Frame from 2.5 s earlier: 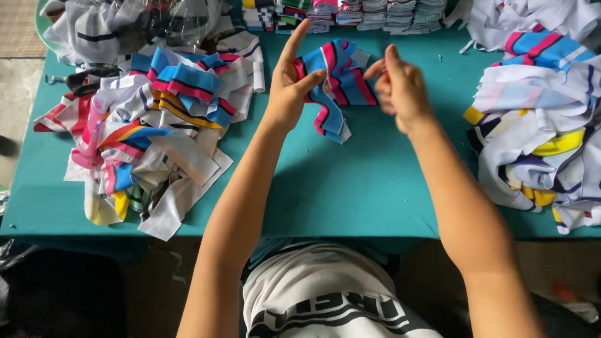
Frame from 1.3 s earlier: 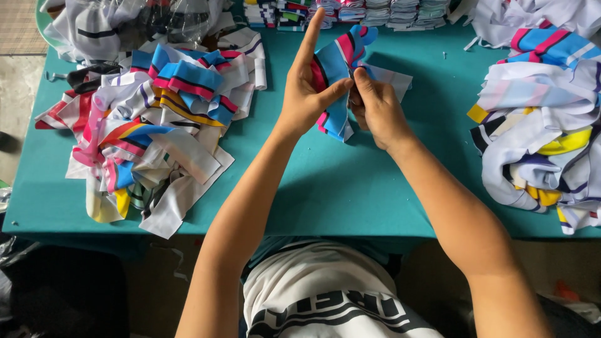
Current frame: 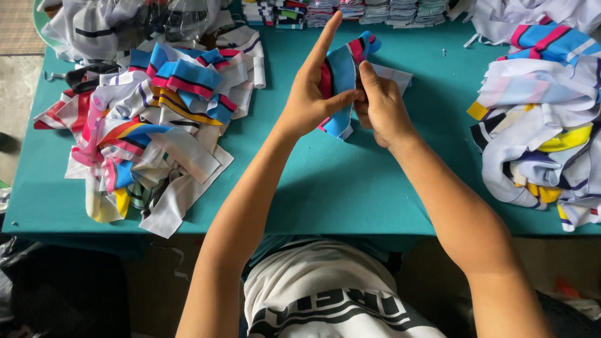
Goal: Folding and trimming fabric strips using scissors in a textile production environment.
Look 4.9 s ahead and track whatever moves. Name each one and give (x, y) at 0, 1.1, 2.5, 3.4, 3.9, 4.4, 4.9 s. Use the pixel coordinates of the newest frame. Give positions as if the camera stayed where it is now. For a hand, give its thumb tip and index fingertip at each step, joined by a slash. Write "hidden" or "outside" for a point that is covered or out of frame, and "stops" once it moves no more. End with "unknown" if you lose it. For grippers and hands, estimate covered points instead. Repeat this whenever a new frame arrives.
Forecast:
blue and pink striped fabric: (342, 77) (343, 80) (344, 82) (333, 81) (351, 88) (360, 82) (347, 80)
small thread snips: hidden hidden hidden (386, 51) (398, 46) (402, 53) (404, 48)
left hand: (363, 92)/(335, 19) (353, 101)/(346, 23) (342, 103)/(350, 32) (344, 84)/(305, 12) (333, 67)/(337, 53) (358, 87)/(370, 95) (342, 65)/(332, 71)
right hand: (364, 64)/(362, 100) (366, 62)/(367, 98) (363, 63)/(367, 98) (381, 49)/(363, 72) (373, 60)/(382, 71) (389, 65)/(377, 40) (370, 61)/(395, 66)

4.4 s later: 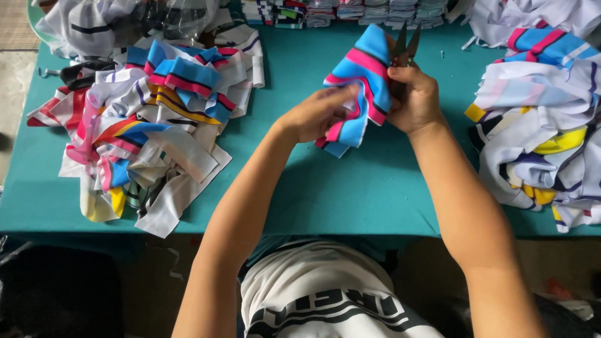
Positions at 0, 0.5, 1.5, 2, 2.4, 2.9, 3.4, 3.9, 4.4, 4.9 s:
blue and pink striped fabric: (361, 84) (348, 82) (349, 89) (339, 93) (336, 93) (336, 91) (334, 93) (323, 79) (332, 80) (333, 80)
small thread snips: (403, 56) (404, 51) (398, 53) (383, 73) (367, 71) (362, 63) (356, 76) (348, 91) (355, 92) hidden
left hand: (358, 90)/(370, 97) (343, 68)/(332, 73) (333, 70)/(316, 90) (330, 69)/(330, 88) (338, 80)/(337, 71) (329, 71)/(330, 71) (329, 79)/(329, 81) (326, 73)/(309, 45) (346, 93)/(326, 50) (346, 93)/(327, 52)
right hand: (390, 68)/(378, 42) (371, 64)/(395, 69) (375, 58)/(381, 58) (363, 66)/(372, 63) (355, 70)/(358, 81) (373, 62)/(356, 79) (359, 70)/(345, 90) (357, 72)/(344, 106) (360, 72)/(362, 108) (358, 74)/(363, 106)

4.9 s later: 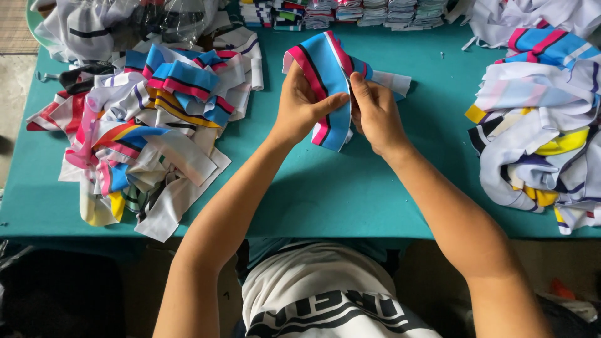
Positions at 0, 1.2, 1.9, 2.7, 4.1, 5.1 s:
blue and pink striped fabric: (331, 83) (334, 85) (334, 85) (338, 86) (344, 90) (344, 91)
left hand: (343, 96)/(324, 54) (350, 104)/(331, 54) (351, 106)/(332, 53) (353, 109)/(337, 54) (357, 120)/(349, 70) (353, 122)/(347, 78)
right hand: (355, 77)/(361, 108) (359, 74)/(365, 106) (360, 72)/(363, 105) (362, 70)/(359, 104) (370, 67)/(364, 103) (369, 65)/(369, 103)

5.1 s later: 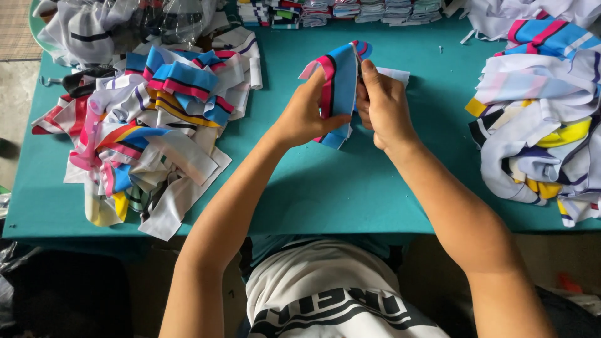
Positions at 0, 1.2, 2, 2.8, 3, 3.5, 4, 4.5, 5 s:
blue and pink striped fabric: (342, 88) (319, 87) (318, 81) (324, 79) (323, 78) (325, 80) (327, 80) stops
left hand: (352, 119)/(345, 75) (299, 59)/(295, 70) (317, 73)/(309, 62) (334, 90)/(325, 59) (333, 89)/(324, 57) (337, 93)/(334, 69) (343, 97)/(336, 65) (343, 100)/(337, 68) (345, 104)/(335, 69)
right hand: (365, 61)/(367, 99) (342, 89)/(350, 94) (358, 65)/(348, 103) (344, 78)/(354, 103) (344, 80)/(353, 103) (344, 78)/(356, 103) (344, 72)/(355, 108) stops

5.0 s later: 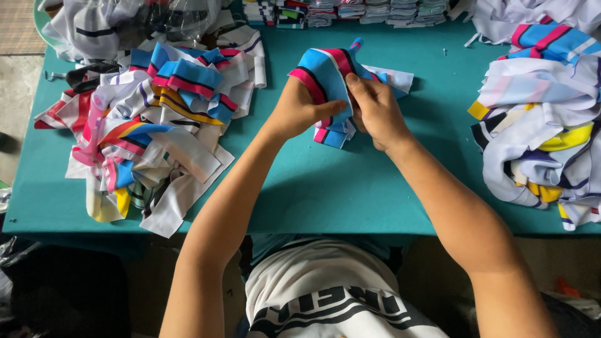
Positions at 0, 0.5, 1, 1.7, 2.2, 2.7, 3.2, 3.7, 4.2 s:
blue and pink striped fabric: (332, 84) (333, 89) (332, 92) (330, 94) (332, 93) (332, 95) stops
left hand: (349, 105)/(339, 70) (346, 111)/(344, 79) (346, 117)/(341, 82) (339, 117)/(341, 100) (347, 119)/(339, 94) (335, 79)/(321, 24) (341, 89)/(343, 72) (339, 96)/(343, 77) (340, 101)/(344, 70)
right hand: (349, 71)/(357, 109) (348, 79)/(358, 105) (349, 75)/(347, 106) (350, 73)/(344, 106) (356, 69)/(349, 103) (349, 79)/(355, 106) (346, 84)/(345, 106) (342, 87)/(348, 109) (344, 86)/(351, 109)

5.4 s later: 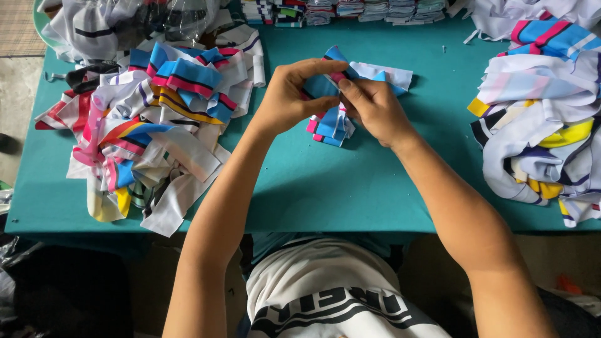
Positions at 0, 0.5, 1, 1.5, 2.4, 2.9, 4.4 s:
blue and pink striped fabric: (331, 96) (329, 95) (330, 96) (330, 95) (334, 98) (335, 89) (336, 83)
left hand: (343, 101)/(346, 66) (342, 105)/(346, 66) (346, 110)/(350, 66) (346, 114)/(351, 64) (348, 124)/(357, 70) (342, 113)/(346, 57) (324, 84)/(312, 35)
right hand: (342, 84)/(347, 104) (339, 83)/(340, 103) (342, 81)/(347, 108) (344, 83)/(347, 112) (345, 80)/(343, 114) (345, 84)/(346, 112) (355, 96)/(367, 67)

